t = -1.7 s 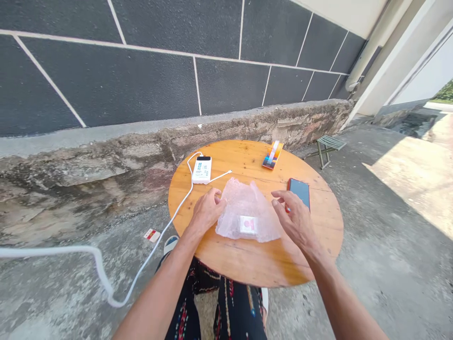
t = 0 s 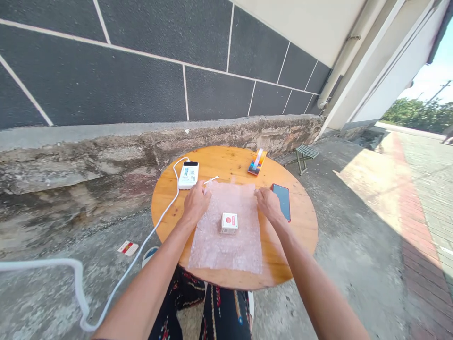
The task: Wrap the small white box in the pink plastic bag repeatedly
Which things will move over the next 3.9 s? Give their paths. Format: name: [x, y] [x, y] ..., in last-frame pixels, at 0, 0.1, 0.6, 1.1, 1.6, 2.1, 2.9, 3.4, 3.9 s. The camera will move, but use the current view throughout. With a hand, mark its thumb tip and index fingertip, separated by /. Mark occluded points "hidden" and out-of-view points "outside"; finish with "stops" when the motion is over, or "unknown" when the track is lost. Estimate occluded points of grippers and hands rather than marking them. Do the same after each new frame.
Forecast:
small white box with red logo: [229, 223] [229, 223] [229, 223] [229, 223] [229, 223] [229, 223] [276, 235] [283, 236] [283, 236]
left hand: [208, 192]/[206, 183] [212, 198]/[211, 187] [214, 241]/[218, 212] [216, 244]/[219, 214] [218, 243]/[219, 215] [219, 245]/[219, 216] [218, 242]/[218, 216] [217, 240]/[221, 216] [214, 238]/[218, 217]
right hand: [260, 190]/[258, 197] [262, 190]/[258, 194] [248, 213]/[242, 209] [238, 231]/[234, 209] [244, 237]/[246, 212] [254, 239]/[252, 221] [280, 241]/[278, 219] [304, 237]/[309, 214] [265, 239]/[260, 220]

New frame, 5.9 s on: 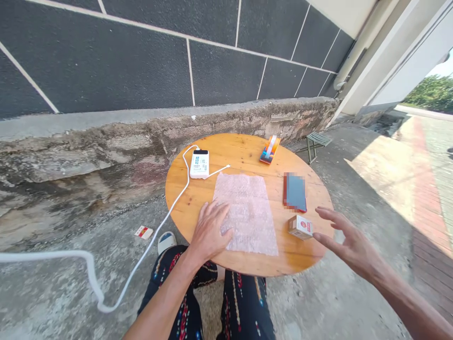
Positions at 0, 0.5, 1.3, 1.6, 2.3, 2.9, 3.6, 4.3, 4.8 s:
small white box with red logo: [301, 227] [297, 220] [243, 208] [243, 208] [288, 226] [288, 226] [288, 226] [248, 211] [239, 209]
left hand: [229, 229]/[232, 206] [230, 229]/[232, 205] [230, 230]/[232, 204] [229, 230]/[232, 204] [230, 222]/[238, 206] [230, 219]/[235, 205] [228, 221]/[235, 209] [227, 230]/[232, 220] [225, 228]/[228, 207]
right hand: [320, 232]/[318, 212] [296, 226]/[293, 204] [248, 215]/[238, 194] [247, 216]/[238, 196] [267, 206]/[261, 200] [254, 199]/[247, 195] [288, 256]/[277, 245] [254, 217]/[249, 197] [246, 218]/[240, 199]

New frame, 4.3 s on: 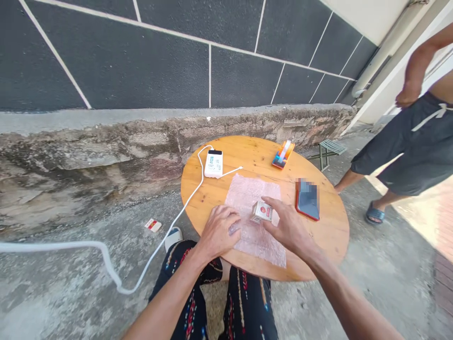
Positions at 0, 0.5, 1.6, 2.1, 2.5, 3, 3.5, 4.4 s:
small white box with red logo: [262, 212] [252, 210] [257, 214] [257, 214] [257, 214] [259, 211] [258, 218] [258, 218]
pink plastic bubble bag: [254, 219] [254, 219] [254, 219] [254, 216] [255, 210] [258, 218] [259, 219] [259, 207]
left hand: [239, 229]/[245, 220] [238, 228]/[242, 208] [238, 229]/[244, 211] [236, 236]/[245, 225] [248, 236]/[256, 229] [248, 239]/[253, 241] [252, 239]/[255, 243] [257, 210]/[260, 210]
right hand: [267, 219]/[263, 199] [258, 220]/[253, 201] [282, 238]/[276, 228] [270, 257]/[262, 253] [275, 246]/[269, 248] [268, 217]/[261, 198] [271, 223]/[269, 203] [284, 223]/[284, 209]

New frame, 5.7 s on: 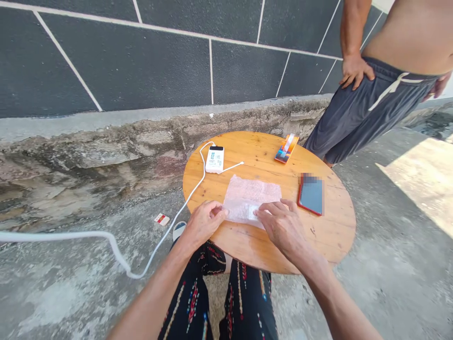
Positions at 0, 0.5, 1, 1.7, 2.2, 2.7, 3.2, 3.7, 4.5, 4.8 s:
pink plastic bubble bag: [251, 201] [252, 202] [254, 203] [259, 199] [266, 202] [265, 203] [267, 206] [265, 207] [261, 201] [256, 199]
left hand: [226, 211]/[224, 213] [233, 209]/[227, 219] [238, 204]/[229, 198] [244, 207]/[241, 211] [252, 211]/[252, 212] [253, 219]/[262, 219] [254, 221]/[259, 225] [251, 220]/[257, 226] [252, 221]/[256, 226] [254, 223]/[257, 228]
right hand: [262, 214]/[259, 218] [262, 215]/[261, 221] [263, 215]/[261, 220] [256, 219]/[255, 215] [257, 217]/[256, 209] [261, 216]/[265, 192] [295, 218]/[295, 213] [277, 219]/[282, 210] [271, 207]/[278, 194] [265, 206]/[272, 188]

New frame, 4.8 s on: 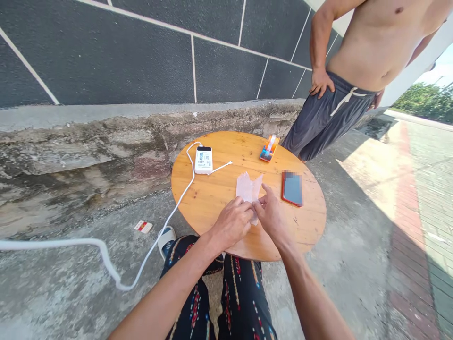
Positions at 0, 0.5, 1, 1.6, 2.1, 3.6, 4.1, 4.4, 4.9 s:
left hand: [248, 219]/[251, 223] [245, 219]/[255, 219] [245, 208]/[245, 211] [251, 197]/[248, 203] [246, 199]/[245, 201] [237, 206]/[245, 191] [243, 229]/[257, 210] [246, 222]/[257, 209] [247, 218]/[256, 212]
right hand: [257, 202]/[261, 185] [256, 211]/[257, 193] [254, 213]/[252, 191] [252, 217]/[256, 192] [253, 216]/[252, 193] [251, 214]/[248, 194] [251, 213]/[248, 192] [250, 211]/[249, 191] [252, 208]/[245, 196]

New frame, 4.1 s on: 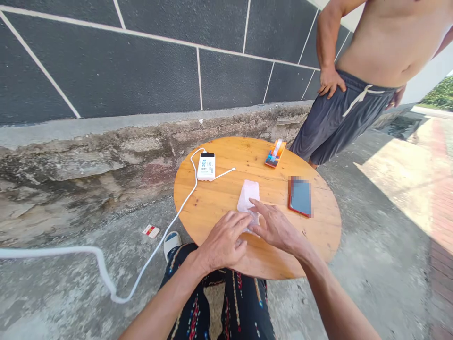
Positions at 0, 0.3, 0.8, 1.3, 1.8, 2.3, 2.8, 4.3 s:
pink plastic bubble bag: [248, 205] [249, 205] [252, 215] [253, 210] [251, 212] stops
left hand: [242, 242]/[258, 221] [246, 234]/[258, 220] [247, 230]/[257, 223] [249, 223]/[251, 224] [250, 225]/[248, 206] [244, 232]/[247, 214] [246, 236]/[247, 219] [248, 225]/[249, 213]
right hand: [252, 224]/[249, 201] [251, 222]/[250, 200] [252, 219]/[246, 205] [255, 226]/[254, 202] [252, 223]/[250, 213] [250, 229]/[249, 215] [263, 203]/[262, 203] [250, 202]/[247, 213]

